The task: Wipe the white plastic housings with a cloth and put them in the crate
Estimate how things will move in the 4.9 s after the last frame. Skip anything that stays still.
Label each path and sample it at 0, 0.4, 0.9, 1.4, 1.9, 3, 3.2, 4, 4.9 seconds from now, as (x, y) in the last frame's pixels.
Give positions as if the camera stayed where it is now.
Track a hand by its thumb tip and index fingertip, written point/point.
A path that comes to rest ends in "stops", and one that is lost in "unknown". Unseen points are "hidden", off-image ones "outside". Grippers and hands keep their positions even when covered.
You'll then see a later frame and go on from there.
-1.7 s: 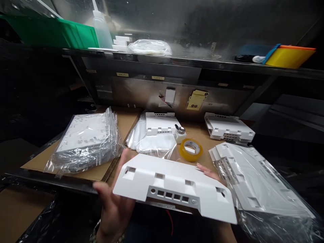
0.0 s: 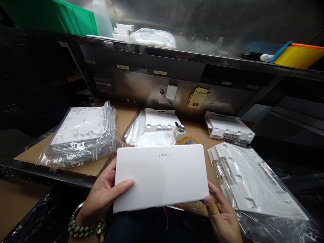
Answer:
white plastic housing: (161, 177) (162, 181) (162, 182) (162, 185) (163, 181) (162, 175) (159, 177) (165, 178) (145, 154)
left hand: (134, 176)/(129, 156) (149, 167)/(139, 155) (127, 147)/(130, 140) (140, 151)/(139, 162) (128, 151)/(136, 144) (143, 168)/(142, 164) (144, 174)/(144, 174) (148, 183)/(148, 184) (140, 170)/(143, 160)
right hand: (204, 196)/(202, 180) (202, 199)/(198, 184) (205, 198)/(203, 182) (205, 198)/(203, 183) (210, 196)/(207, 182) (212, 197)/(207, 183) (213, 192)/(217, 174) (211, 183)/(206, 174) (185, 126)/(184, 124)

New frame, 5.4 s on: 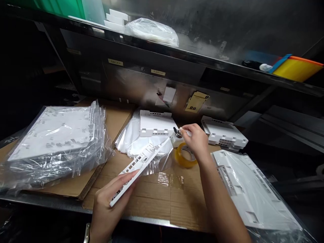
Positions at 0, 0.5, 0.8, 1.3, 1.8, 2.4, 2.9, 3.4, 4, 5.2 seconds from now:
white plastic housing: (139, 167) (143, 165) (143, 166) (143, 164) (143, 163) (135, 172) (144, 185) (155, 169) (152, 173) hidden
small white cloth: (181, 130) (150, 163) (153, 161) (133, 178) (152, 159) (204, 149) (187, 174) (174, 208) (143, 229) (201, 162)
left hand: (135, 186)/(138, 174) (135, 183)/(139, 173) (137, 183)/(141, 173) (135, 181)/(140, 172) (137, 180)/(140, 170) (129, 183)/(128, 176) (135, 195)/(130, 171) (137, 166)/(148, 157) (133, 168)/(133, 154) unknown
right hand: (181, 131)/(180, 130) (151, 166)/(147, 166) (153, 164)/(150, 163) (140, 178)/(136, 176) (152, 163)/(148, 163) (206, 145)/(203, 140) (189, 176)/(186, 170) (178, 214)/(175, 206) (155, 223)/(149, 220) (204, 166)/(201, 160)

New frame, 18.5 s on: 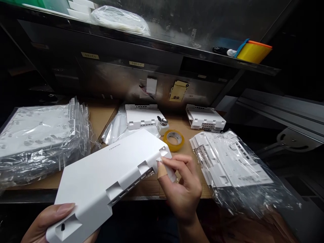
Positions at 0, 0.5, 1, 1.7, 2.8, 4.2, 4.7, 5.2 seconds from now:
white plastic housing: hidden (112, 179) (123, 176) (118, 171) (122, 171) (121, 172) (134, 172) (138, 173)
small white cloth: (166, 169) (149, 178) (173, 162) (129, 188) (89, 219) (189, 169) (184, 160) (187, 160)
right hand: (161, 165)/(161, 161) (148, 174)/(146, 170) (170, 166)/(174, 159) (126, 190)/(121, 186) (99, 214)/(87, 212) (189, 168)/(188, 164) (185, 157)/(180, 159) (185, 161)/(185, 159)

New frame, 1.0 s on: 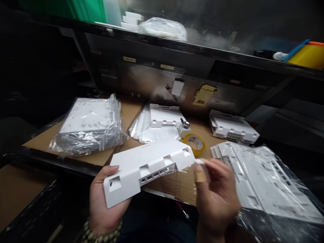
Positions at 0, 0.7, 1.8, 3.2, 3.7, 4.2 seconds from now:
white plastic housing: (148, 167) (146, 162) (149, 163) (144, 163) (158, 166) (160, 169)
small white cloth: (200, 165) (157, 179) (127, 194) (215, 176) (208, 166) (211, 167)
left hand: (121, 168)/(126, 153) (125, 167)/(124, 151) (132, 155)/(145, 146) (111, 149)/(127, 148) (90, 168)/(122, 152) unknown
right hand: (196, 168)/(202, 162) (153, 180)/(151, 175) (133, 193)/(127, 188) (216, 175)/(214, 171) (211, 164)/(203, 165) (210, 167)/(208, 166)

